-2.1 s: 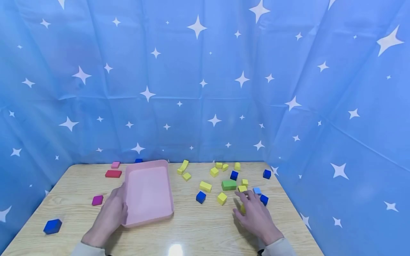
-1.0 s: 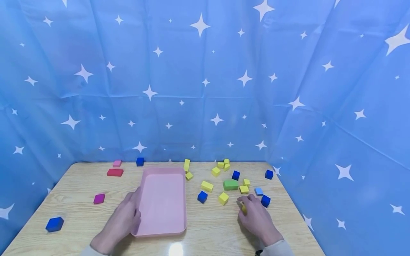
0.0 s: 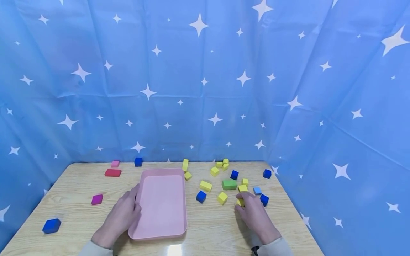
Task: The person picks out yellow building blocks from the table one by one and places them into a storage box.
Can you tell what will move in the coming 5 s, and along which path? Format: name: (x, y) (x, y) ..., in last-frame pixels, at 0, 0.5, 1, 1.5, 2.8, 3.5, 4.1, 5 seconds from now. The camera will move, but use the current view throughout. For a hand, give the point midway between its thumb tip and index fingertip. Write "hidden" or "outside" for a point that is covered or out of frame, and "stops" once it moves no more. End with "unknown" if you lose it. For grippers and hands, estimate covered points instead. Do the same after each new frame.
yellow cylinder block: (241, 202) (215, 199) (172, 211) (164, 220) stops
right hand: (240, 202) (214, 200) (172, 216) (164, 225) (173, 213) (191, 202) (206, 193) (222, 195)

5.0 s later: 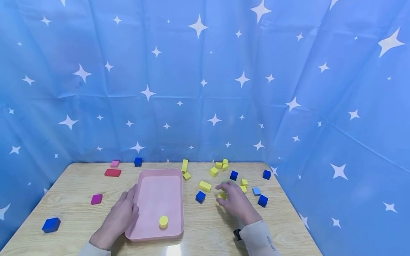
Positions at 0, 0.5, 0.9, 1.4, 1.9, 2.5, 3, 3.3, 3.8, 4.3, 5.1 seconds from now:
yellow cube block: (222, 196) (221, 197) (222, 197) (221, 196) (218, 195) (206, 197) (192, 200) (182, 202) (174, 210) (172, 219) (173, 219)
right hand: (221, 195) (221, 198) (222, 198) (221, 197) (219, 196) (206, 199) (193, 202) (183, 205) (175, 212) (175, 213) (184, 204)

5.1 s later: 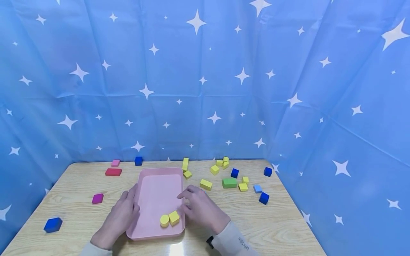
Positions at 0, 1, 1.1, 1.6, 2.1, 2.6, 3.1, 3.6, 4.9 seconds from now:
yellow rectangular block: (206, 184) (206, 184) (206, 184) (206, 184) (206, 184) (206, 185) (206, 185) (207, 185) (171, 193)
right hand: (184, 203) (204, 186) (206, 186) (211, 186) (211, 188) (211, 187) (212, 188) (213, 187) (177, 195)

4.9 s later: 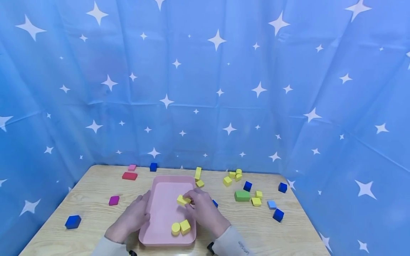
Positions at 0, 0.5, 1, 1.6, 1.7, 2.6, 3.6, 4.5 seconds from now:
yellow rectangular block: (183, 201) (183, 209) stops
right hand: (189, 203) (188, 204) (195, 198) (205, 184) (205, 182) (201, 172) stops

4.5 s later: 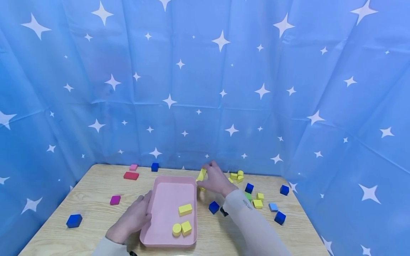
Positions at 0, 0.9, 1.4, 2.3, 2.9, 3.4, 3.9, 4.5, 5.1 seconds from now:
long yellow arch block: (201, 176) (173, 203) (169, 217) stops
right hand: (203, 176) (175, 204) (170, 212) (183, 198) (200, 187) (205, 186) (205, 192) stops

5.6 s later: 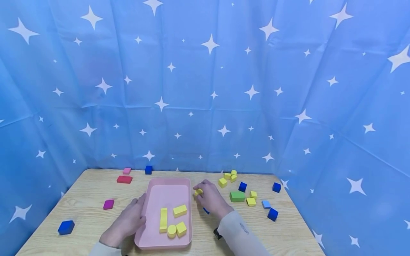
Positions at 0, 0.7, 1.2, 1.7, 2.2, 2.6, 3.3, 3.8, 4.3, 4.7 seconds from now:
small yellow block: (198, 192) (189, 205) (184, 214) stops
right hand: (199, 193) (190, 206) (184, 217) (185, 218) (188, 214) (194, 211) (216, 202) (242, 193) (254, 196) (253, 198)

